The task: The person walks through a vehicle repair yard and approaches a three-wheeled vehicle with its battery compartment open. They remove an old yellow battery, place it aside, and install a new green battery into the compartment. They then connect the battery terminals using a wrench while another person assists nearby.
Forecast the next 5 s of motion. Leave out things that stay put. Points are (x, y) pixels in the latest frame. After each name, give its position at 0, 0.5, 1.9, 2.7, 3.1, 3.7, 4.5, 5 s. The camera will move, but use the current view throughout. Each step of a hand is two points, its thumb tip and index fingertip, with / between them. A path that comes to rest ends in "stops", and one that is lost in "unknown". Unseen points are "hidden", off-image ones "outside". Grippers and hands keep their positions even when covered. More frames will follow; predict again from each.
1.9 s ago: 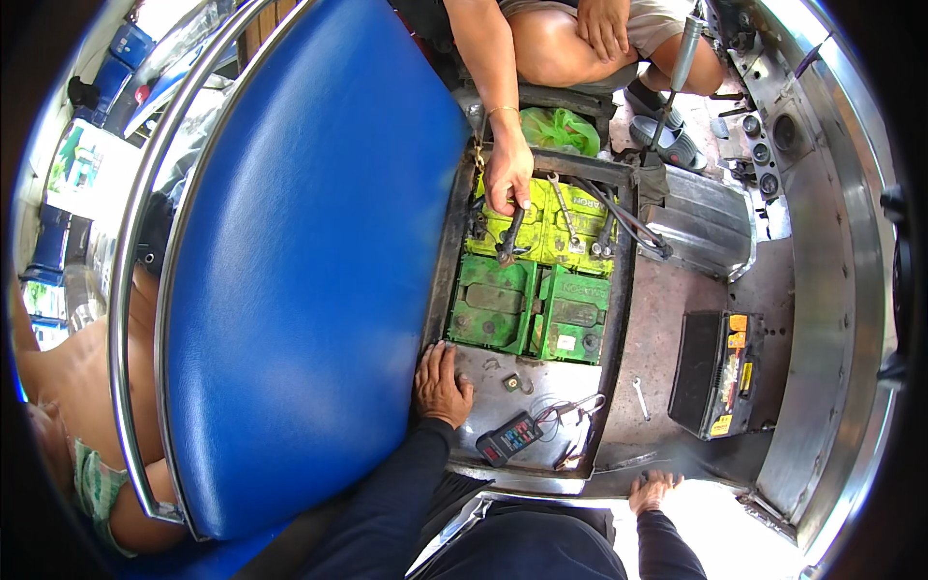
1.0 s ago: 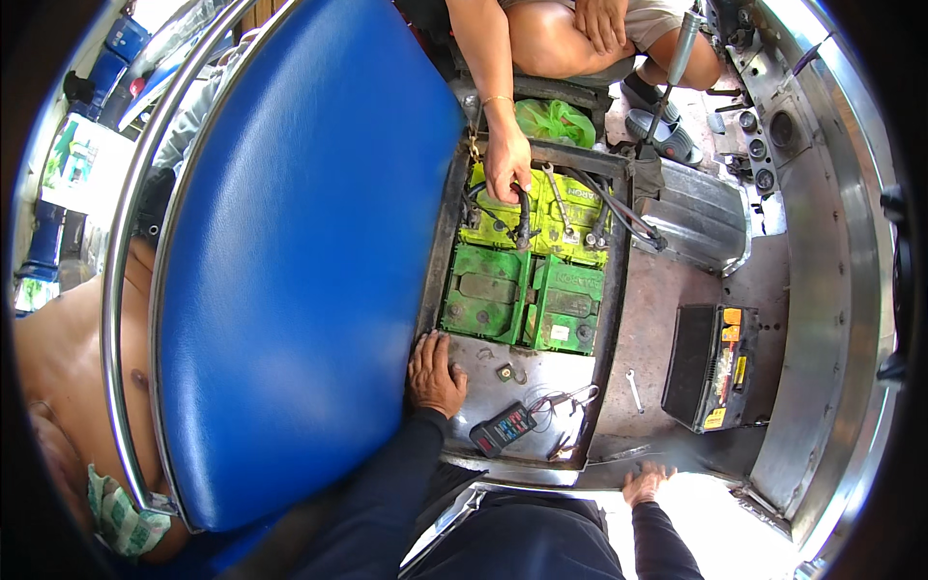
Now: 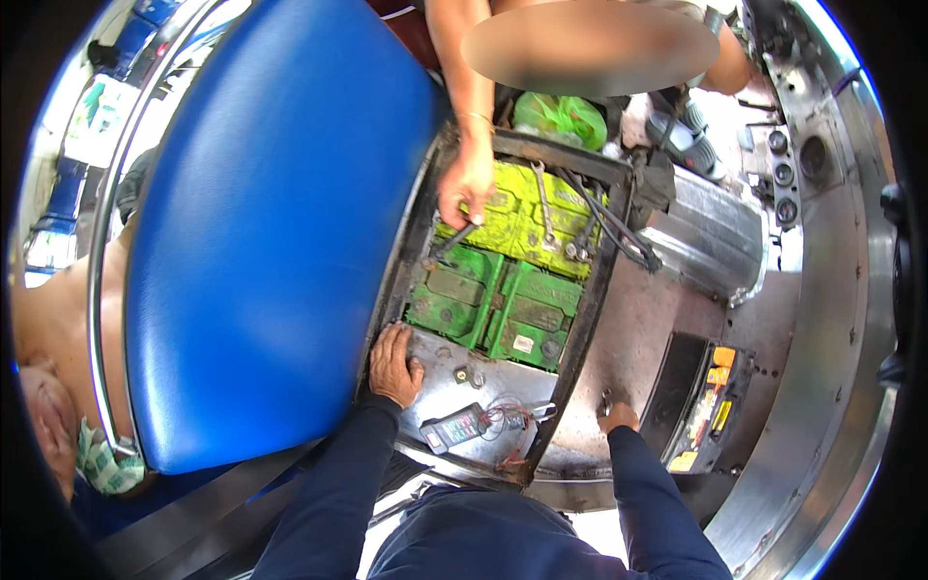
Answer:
silver combination wrench: (606, 403) (560, 320) (482, 349) (427, 296) (440, 266) (456, 367) (487, 317) (454, 252)
short black battery jumper cable: (465, 231) (465, 231) (465, 231) (465, 231) (465, 231) (465, 231) (465, 231) (439, 194)
left hand: (413, 361)/(406, 328) (436, 270)/(435, 250) (446, 313)/(414, 283) (456, 301)/(440, 270) (459, 293)/(435, 262) (444, 333)/(418, 304) (454, 316)/(424, 283) (456, 255)/(443, 221)
right hand: (604, 416)/(613, 415) (539, 312)/(535, 297) (492, 361)/(483, 343) (438, 302)/(430, 284) (449, 278)/(441, 259) (467, 384)/(459, 364) (481, 315)/(487, 299) (452, 258)/(449, 238)

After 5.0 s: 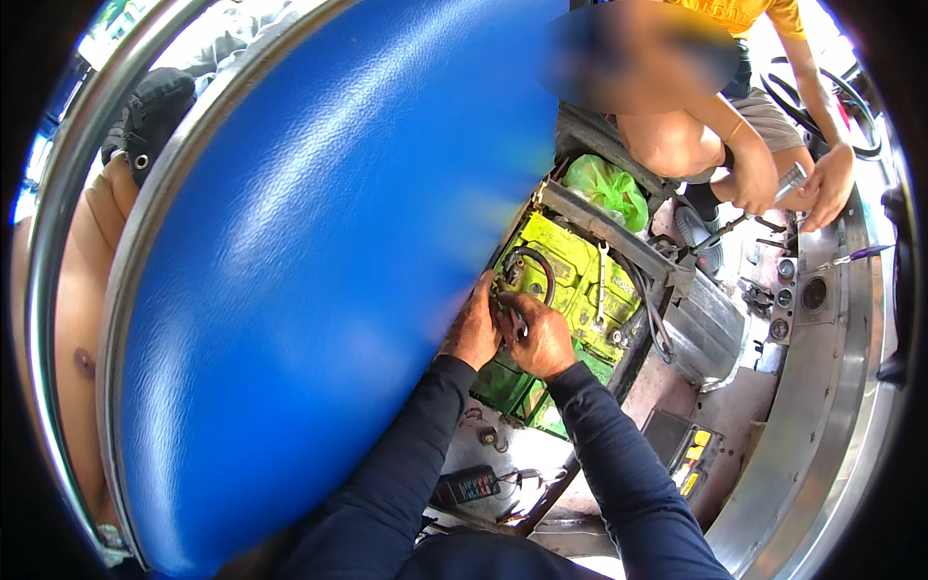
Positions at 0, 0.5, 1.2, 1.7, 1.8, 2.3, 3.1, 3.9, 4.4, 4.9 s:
silver combination wrench: (515, 319) (510, 311) (524, 288) (513, 282) (510, 291) (498, 332) (524, 302) (507, 295) (504, 285) (582, 310)
short black battery jumper cable: (547, 270) (551, 264) (542, 258) (541, 253) (547, 254) (548, 257) (535, 262) (554, 298) (526, 348) (562, 301)
left hand: (492, 311)/(487, 273) (485, 304)/(489, 272) (495, 310)/(499, 285) (495, 308)/(501, 286) (498, 309)/(505, 287) (499, 321)/(488, 274) (502, 306)/(489, 267) (478, 351)/(470, 321) (467, 365)/(457, 346) (469, 367)/(459, 352)
right hand: (502, 321)/(503, 299) (501, 316)/(500, 297) (506, 285)/(509, 280) (501, 281)/(503, 276) (497, 292)/(500, 286) (480, 322)/(490, 312) (504, 293)/(505, 289) (492, 288)/(494, 285) (489, 283)/(492, 283) (562, 287)/(545, 302)

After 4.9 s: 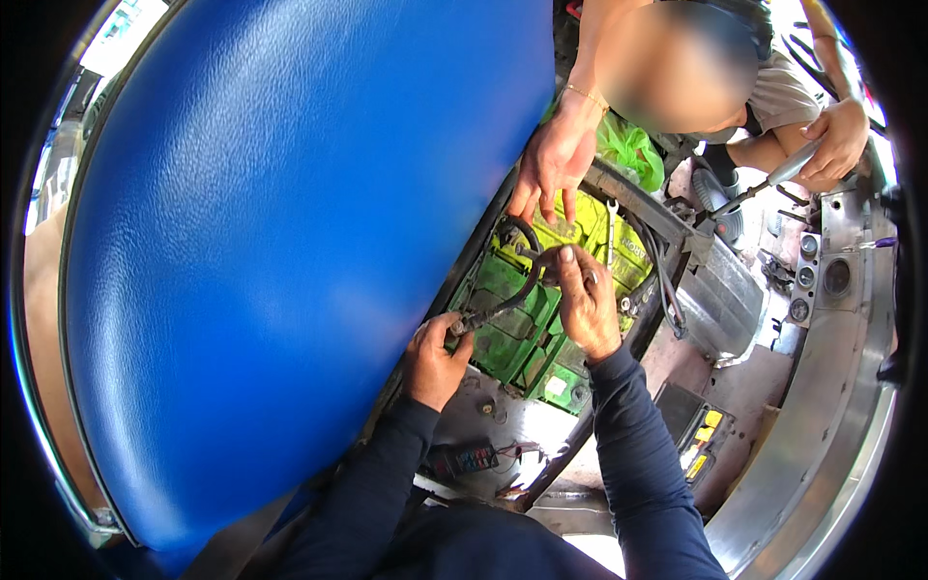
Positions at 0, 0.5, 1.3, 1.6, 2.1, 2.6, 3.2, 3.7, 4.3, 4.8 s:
silver combination wrench: (587, 275) (508, 260) (524, 249) (523, 244) (561, 226) (542, 236) (537, 234) (540, 240) (550, 241) (540, 339)
short black battery jumper cable: (535, 270) (508, 293) (523, 273) (531, 264) (543, 266) (533, 281) (526, 286) (526, 292) (532, 289) (551, 263)
left hand: (469, 333)/(457, 317) (471, 330)/(463, 309) (487, 312)/(475, 300) (483, 310)/(471, 286) (478, 297)/(472, 286) (475, 310)/(459, 280) (460, 333)/(450, 312) (465, 331)/(457, 307) (475, 338)/(461, 308) (462, 288)/(483, 294)
right hand: (565, 249)/(547, 265) (496, 261)/(512, 261) (501, 244)/(498, 244) (497, 241)/(494, 244) (540, 220)/(546, 219) (529, 229)/(531, 232) (522, 228)/(526, 241) (522, 237)/(528, 237) (537, 232)/(543, 232) (520, 351)/(523, 332)

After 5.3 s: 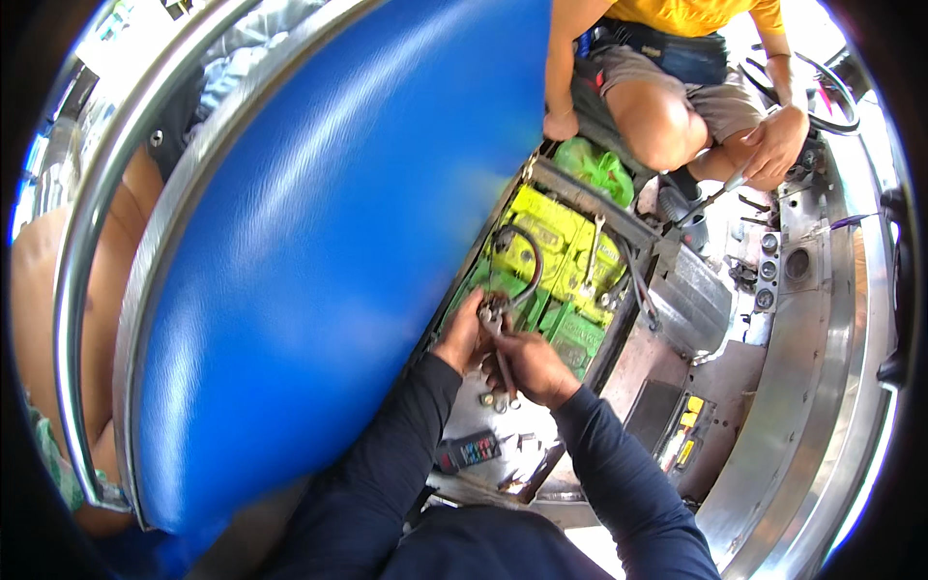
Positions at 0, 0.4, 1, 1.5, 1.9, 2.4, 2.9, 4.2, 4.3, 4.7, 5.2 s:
silver combination wrench: (500, 355) (469, 343) (483, 360) (498, 366) (495, 359) (527, 307) (505, 284) (508, 283) (508, 280) (519, 300) (531, 348)
short black battery jumper cable: (538, 264) (523, 266) (529, 268) (534, 266) (530, 265) (517, 269) (507, 279) (512, 278) (513, 276) stops
left hand: (479, 290)/(504, 302) (461, 287)/(482, 294) (471, 294)/(491, 300) (475, 299)/(496, 304) (470, 300)/(491, 304) (452, 310)/(462, 317) (444, 329)/(452, 339) (459, 345)/(449, 330) (463, 344)/(452, 331) (466, 343)/(452, 333) (469, 340)/(452, 313)
right hand: (496, 335)/(483, 352) (466, 321)/(455, 339) (483, 330)/(470, 360) (497, 342)/(485, 369) (493, 344)/(486, 373) (516, 318)/(528, 326) (490, 288)/(498, 302) (487, 287)/(496, 300) (489, 287)/(498, 303) (512, 308)/(510, 310) (537, 362)/(529, 344)

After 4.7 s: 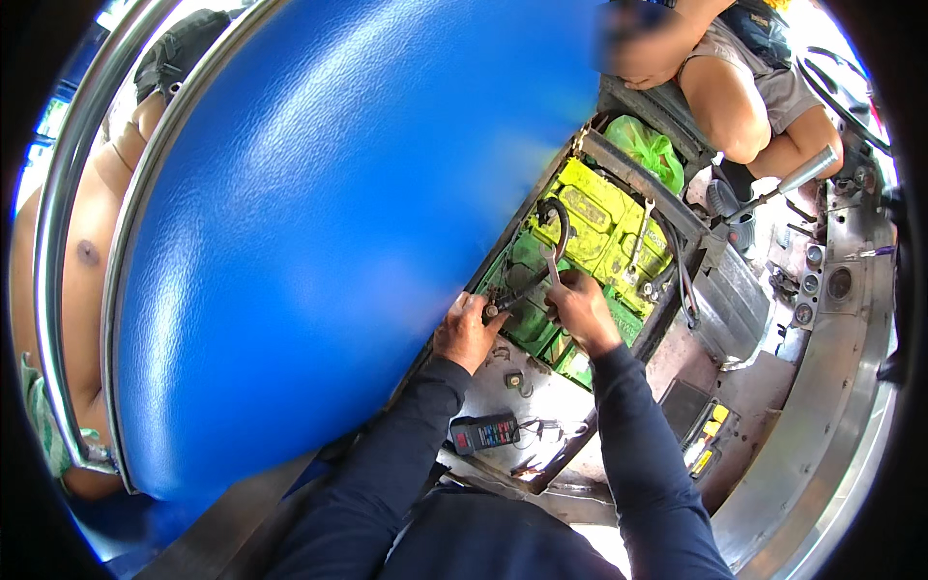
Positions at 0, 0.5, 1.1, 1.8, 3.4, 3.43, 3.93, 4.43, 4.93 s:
silver combination wrench: (555, 278) (563, 331) (522, 290) (507, 293) (505, 302) (497, 308) (549, 321) (645, 433) (702, 340)
short black battery jumper cable: (560, 249) (557, 249) (562, 236) (558, 242) (563, 245) (560, 243) (544, 250) (533, 250) (543, 255)
left hand: (495, 318)/(481, 306) (498, 316)/(484, 285) (502, 316)/(480, 307) (504, 312)/(480, 310) (504, 314)/(480, 315) (504, 313)/(480, 314) (494, 307)/(470, 306) (482, 301)/(453, 274) (549, 326)/(542, 311)
right hand: (547, 286)/(545, 288) (567, 346)/(561, 326) (545, 330)/(538, 298) (537, 341)/(521, 310) (529, 337)/(515, 306) (527, 337)/(512, 307) (553, 360)/(559, 334) (627, 433)/(623, 425) (690, 339)/(690, 337)

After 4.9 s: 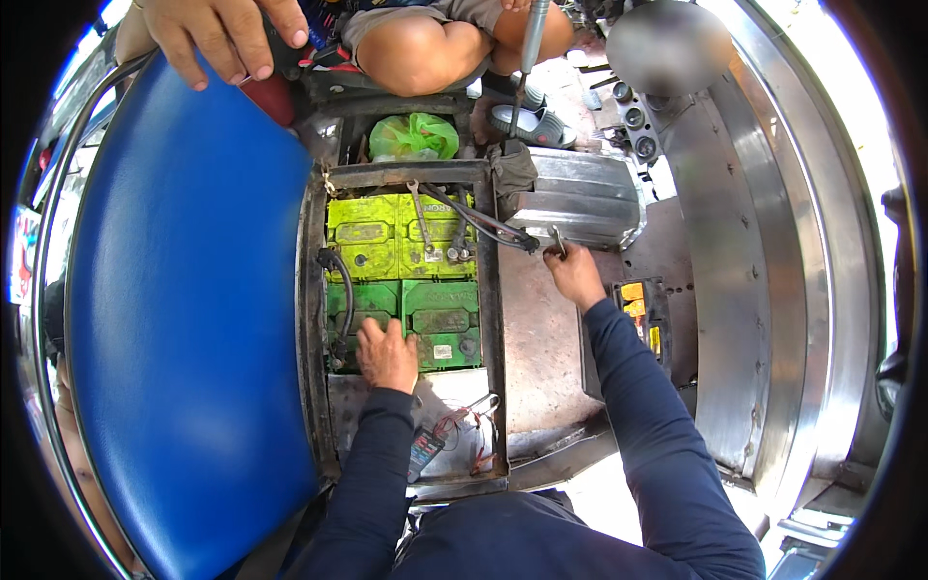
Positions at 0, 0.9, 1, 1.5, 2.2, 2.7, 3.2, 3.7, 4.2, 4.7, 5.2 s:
silver combination wrench: (561, 246) (477, 299) (469, 298) (463, 236) (447, 263) (445, 265) (431, 266) (446, 271) (476, 279) (570, 441) (585, 444)
long black double battery cable with clamp: (483, 222) (425, 252) (420, 253) (427, 232) (434, 255) (430, 246) (419, 240) (436, 243) (441, 253) (430, 255) (429, 248)
left hand: (410, 338)/(394, 331) (410, 260)/(430, 270) (414, 245)/(433, 257) (439, 249)/(450, 265) (442, 306)/(450, 315) (446, 305)/(446, 322) (398, 222)/(411, 235) (434, 236)/(444, 253) (449, 287)/(458, 291) (438, 290)/(439, 297) (437, 282)/(437, 291)
right hand: (548, 255)/(551, 252) (445, 298)/(451, 312) (439, 305)/(447, 319) (448, 237)/(448, 261) (427, 276)/(449, 291) (424, 282)/(439, 291) (418, 287)/(427, 295) (426, 295)/(429, 310) (465, 305)/(455, 290) (569, 452)/(573, 448) (578, 451)/(584, 447)

